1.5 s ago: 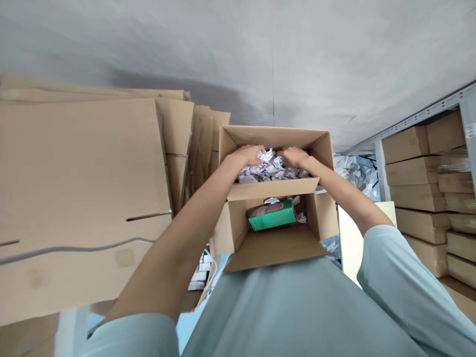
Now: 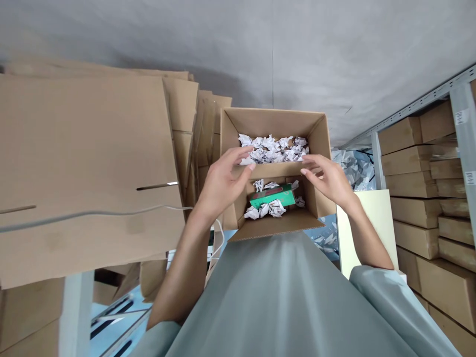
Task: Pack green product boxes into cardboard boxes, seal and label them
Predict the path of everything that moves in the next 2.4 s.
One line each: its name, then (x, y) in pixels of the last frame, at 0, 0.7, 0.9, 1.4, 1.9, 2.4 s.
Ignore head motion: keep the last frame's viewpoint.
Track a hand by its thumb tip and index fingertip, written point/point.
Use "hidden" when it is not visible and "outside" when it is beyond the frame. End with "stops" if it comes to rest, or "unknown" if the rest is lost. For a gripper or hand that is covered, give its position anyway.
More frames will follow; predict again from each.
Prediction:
handful of crumpled white paper: (255, 211) (255, 211) (255, 211) (265, 210) (266, 210) (270, 210)
left hand: (253, 166)/(256, 149) (267, 172)/(268, 158) (263, 175)/(262, 162) (263, 220)/(266, 205) (261, 221)/(268, 218) (267, 210)/(273, 203)
right hand: (303, 170)/(298, 160) (313, 160)/(306, 157) (307, 175)/(301, 174) (284, 213)/(274, 205) (284, 204)/(280, 200) (309, 196)/(311, 187)

